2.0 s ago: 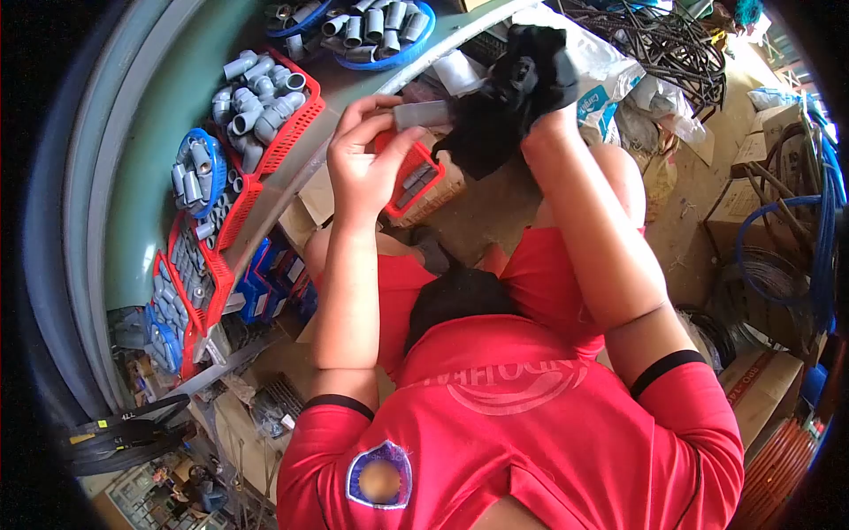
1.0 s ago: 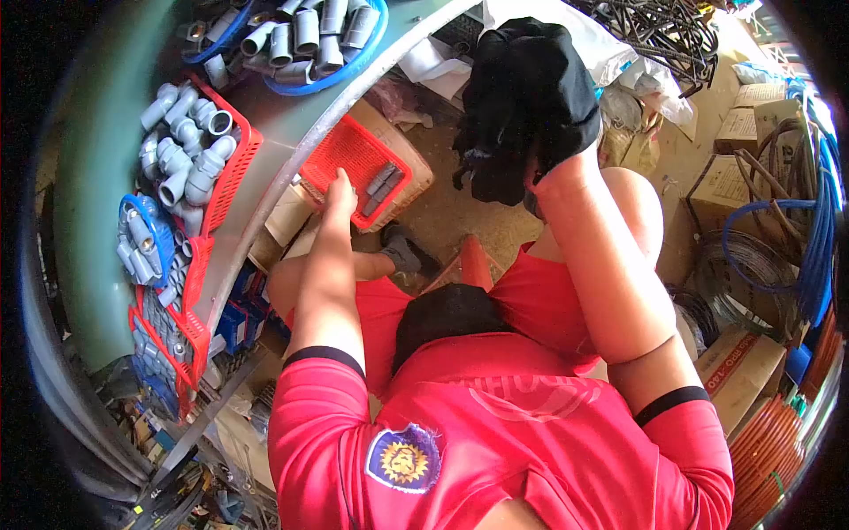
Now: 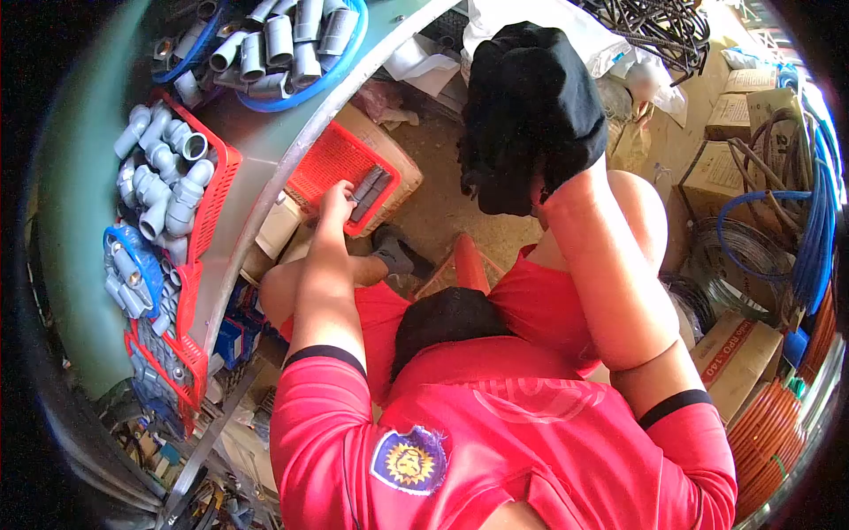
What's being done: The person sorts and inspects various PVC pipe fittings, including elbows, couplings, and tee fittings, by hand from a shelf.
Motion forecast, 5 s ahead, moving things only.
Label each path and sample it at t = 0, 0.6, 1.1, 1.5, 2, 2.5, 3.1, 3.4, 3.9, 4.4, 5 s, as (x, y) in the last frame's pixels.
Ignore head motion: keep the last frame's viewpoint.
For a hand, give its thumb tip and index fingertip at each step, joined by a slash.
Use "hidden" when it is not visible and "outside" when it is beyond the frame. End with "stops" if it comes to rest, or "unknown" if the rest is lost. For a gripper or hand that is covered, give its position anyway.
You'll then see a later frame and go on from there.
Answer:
black cloth: (531, 113) (523, 114) (525, 115) (526, 116) (527, 115) (519, 116) (512, 116) (512, 118) (503, 117) (411, 125) (479, 107)
left hand: (353, 204)/(352, 188) (355, 203)/(353, 188) (350, 205)/(348, 193) (350, 206)/(342, 202) (350, 208)/(342, 204) (355, 210)/(348, 203) (354, 209)/(349, 199) (355, 210)/(350, 199) (355, 210)/(347, 198) (341, 203)/(339, 194) (352, 208)/(350, 197)
right hand: (468, 97)/(476, 83) (468, 103)/(472, 88) (470, 93)/(475, 77) (470, 101)/(475, 82) (469, 94)/(475, 83) (460, 103)/(463, 94) (448, 111)/(456, 106) (454, 115)/(460, 101) (433, 93)/(447, 90) (379, 92)/(374, 84) (441, 90)/(434, 70)

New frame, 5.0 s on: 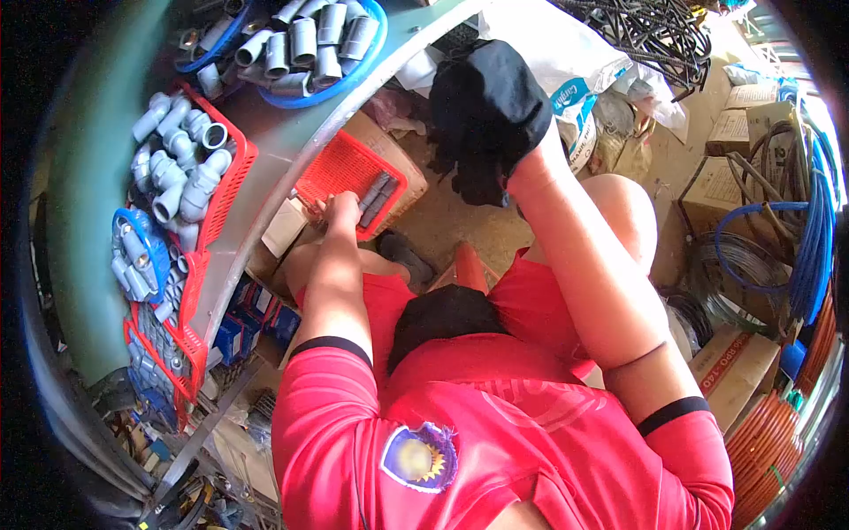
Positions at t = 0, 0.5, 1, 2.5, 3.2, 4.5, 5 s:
black cloth: (487, 114) (470, 111) (433, 125) (469, 176) (319, 477) (384, 203) (442, 126)
grey PVC coupling: hidden hidden hidden (166, 422) (302, 478) hidden (354, 148)
left hand: (358, 211)/(356, 201) (356, 214)/(354, 202) (332, 272)/(331, 245) (176, 420)/(159, 416) (317, 455)/(261, 464) (296, 197)/(295, 146) (355, 184)/(346, 170)
right hand: (453, 97)/(446, 78) (422, 103)/(422, 99) (387, 121)/(387, 108) (490, 176)/(484, 111) (309, 466)/(265, 483) (391, 207)/(348, 131) (470, 25)/(409, 21)

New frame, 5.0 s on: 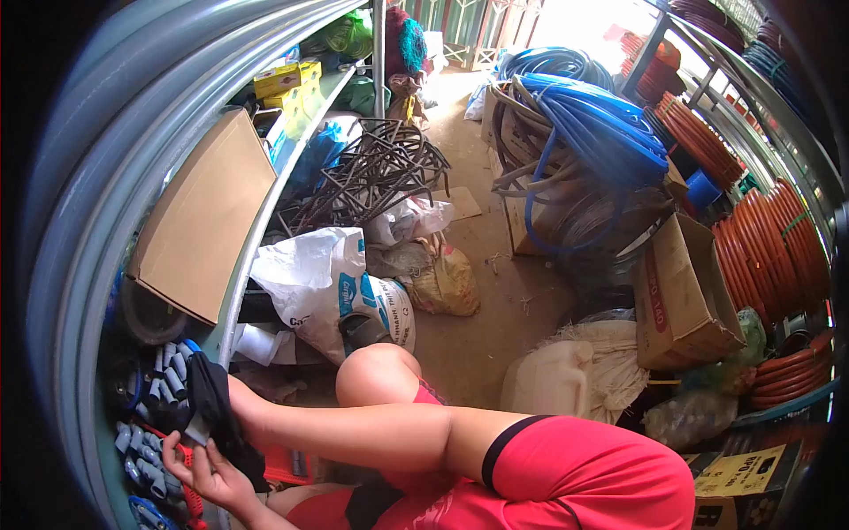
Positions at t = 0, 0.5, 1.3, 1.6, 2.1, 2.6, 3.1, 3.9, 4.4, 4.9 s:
black cloth: (212, 411) (204, 413) (214, 423) (218, 418) (223, 397) (221, 380) (215, 423) (245, 425) (241, 369) (244, 351)
grey PVC coupling: (196, 431) (196, 432) (197, 433) (197, 423) (201, 410) (198, 439) (207, 439) (231, 450) (260, 440) (274, 439)
left hand: (203, 442)/(200, 439) (212, 441)/(204, 418) (189, 443)/(187, 415) (191, 437)/(188, 409) (193, 426)/(190, 402) (207, 433)/(196, 427) (214, 441)/(196, 430) (239, 456)/(219, 439) (267, 447)/(259, 439) (269, 435)/(268, 435)
right hand: (192, 375)/(182, 382) (193, 402)/(196, 408) (201, 418)/(201, 417) (206, 409)/(200, 410) (204, 382)/(200, 400) (204, 340)/(198, 354) (209, 429)/(196, 414) (236, 420)/(222, 415) (211, 337)/(211, 339) (223, 308)/(219, 316)

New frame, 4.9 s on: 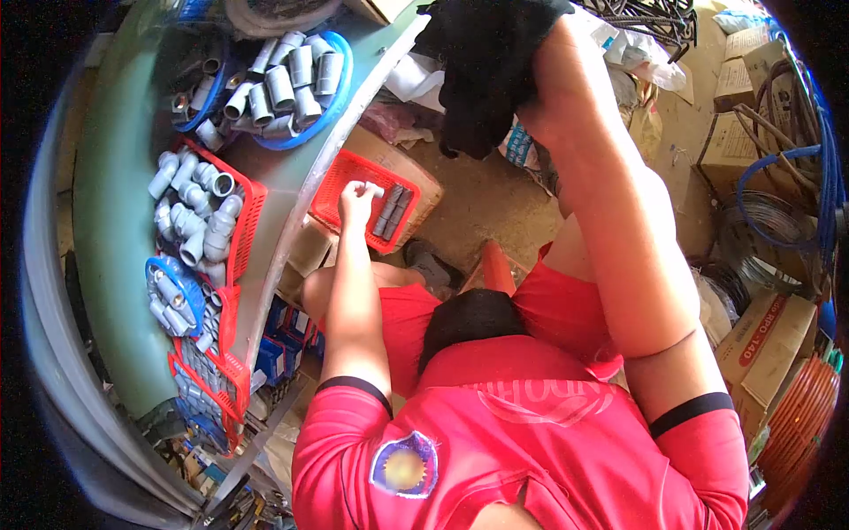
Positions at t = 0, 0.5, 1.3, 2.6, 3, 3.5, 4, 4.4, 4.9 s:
black cloth: (488, 69) (520, 68) (501, 76) (391, 112) (446, 227) (445, 122) (415, 128) (387, 165) (347, 241)
long grey PVC fitting: hidden hidden hidden hidden hidden hidden (191, 390) (171, 366) (265, 307)
left hand: (372, 184)/(369, 182) (372, 185)/(372, 194) (388, 185)/(382, 179) (392, 218)/(388, 202) (186, 378)/(187, 369) (219, 377)/(207, 375) (187, 396)/(177, 394) (159, 392)/(147, 370) (270, 314)/(238, 278)
right hand: outside outside/(506, 3) (538, 5)/(500, 10) (403, 107)/(361, 54) (439, 207)/(386, 189) (493, 151)/(438, 75) (450, 106)/(407, 69) (436, 133)/(368, 133) (352, 308)/(344, 153)

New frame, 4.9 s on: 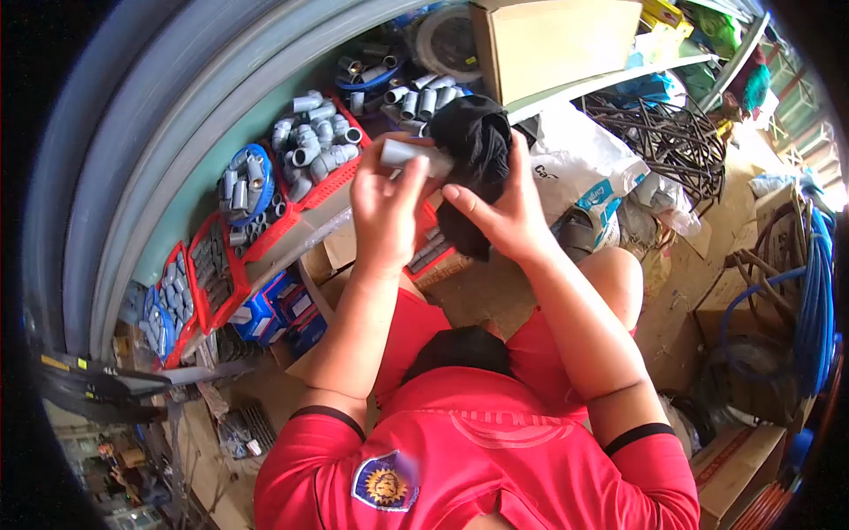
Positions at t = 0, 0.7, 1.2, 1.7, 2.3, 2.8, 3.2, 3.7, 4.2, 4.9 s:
black cloth: (472, 156) (512, 236) (496, 144) (490, 184) (507, 148) (574, 176) (547, 180) (509, 161) (501, 200) (559, 157)
long grey PVC fitting: (415, 158) (458, 161) (462, 161) (445, 164) (497, 163) (537, 165) (506, 149) (510, 150) (479, 172) (462, 165)
left hand: (421, 158)/(411, 139) (504, 164)/(483, 162) (477, 167)/(467, 145) (431, 158)/(450, 142) (480, 163)/(497, 153) (538, 201)/(531, 196) (490, 170)/(498, 179) (454, 182)/(439, 146) (485, 187)/(477, 145) (424, 173)/(420, 145)
right hand: (451, 191)/(491, 124) (515, 151)/(502, 149) (501, 145)/(486, 126) (487, 158)/(488, 147) (482, 174)/(509, 115) (587, 128)/(556, 113) (503, 140)/(510, 112) (532, 140)/(516, 132) (502, 151)/(486, 140) (510, 151)/(511, 120)

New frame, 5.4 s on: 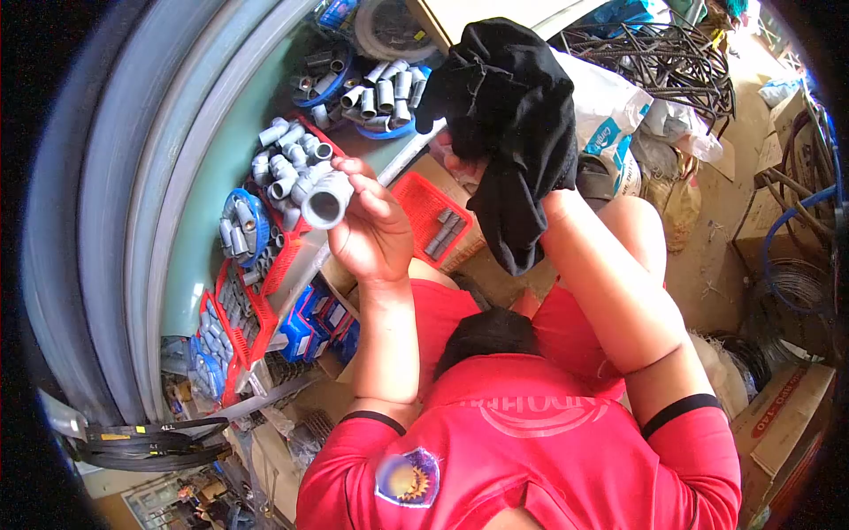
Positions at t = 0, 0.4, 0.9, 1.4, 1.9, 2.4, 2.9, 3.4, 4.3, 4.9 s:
black cloth: (511, 122) (449, 156) (467, 154) (491, 135) (506, 120) (480, 160) (463, 166) (469, 164) (454, 175) (444, 169)
long grey PVC fitting: (329, 199) (383, 177) (431, 186) (439, 163) (410, 162) (413, 172) (405, 184) (412, 180) (403, 201) (387, 204)
left hand: (321, 198)/(331, 164) (392, 186)/(349, 168) (450, 212)/(478, 236) (428, 184)/(409, 161) (362, 172)/(375, 166) (388, 198)/(364, 169) (394, 204)/(368, 177) (416, 217)/(387, 184) (401, 213)/(386, 189) (373, 204)/(379, 200)
right hand: (436, 147)/(430, 116) (440, 113)/(425, 107) (460, 135)/(456, 129) (477, 97)/(475, 82) (491, 100)/(465, 94) (462, 135)/(464, 112) (452, 145)/(449, 118) (458, 148)/(458, 120) (441, 169)/(440, 142) (433, 183)/(430, 136)

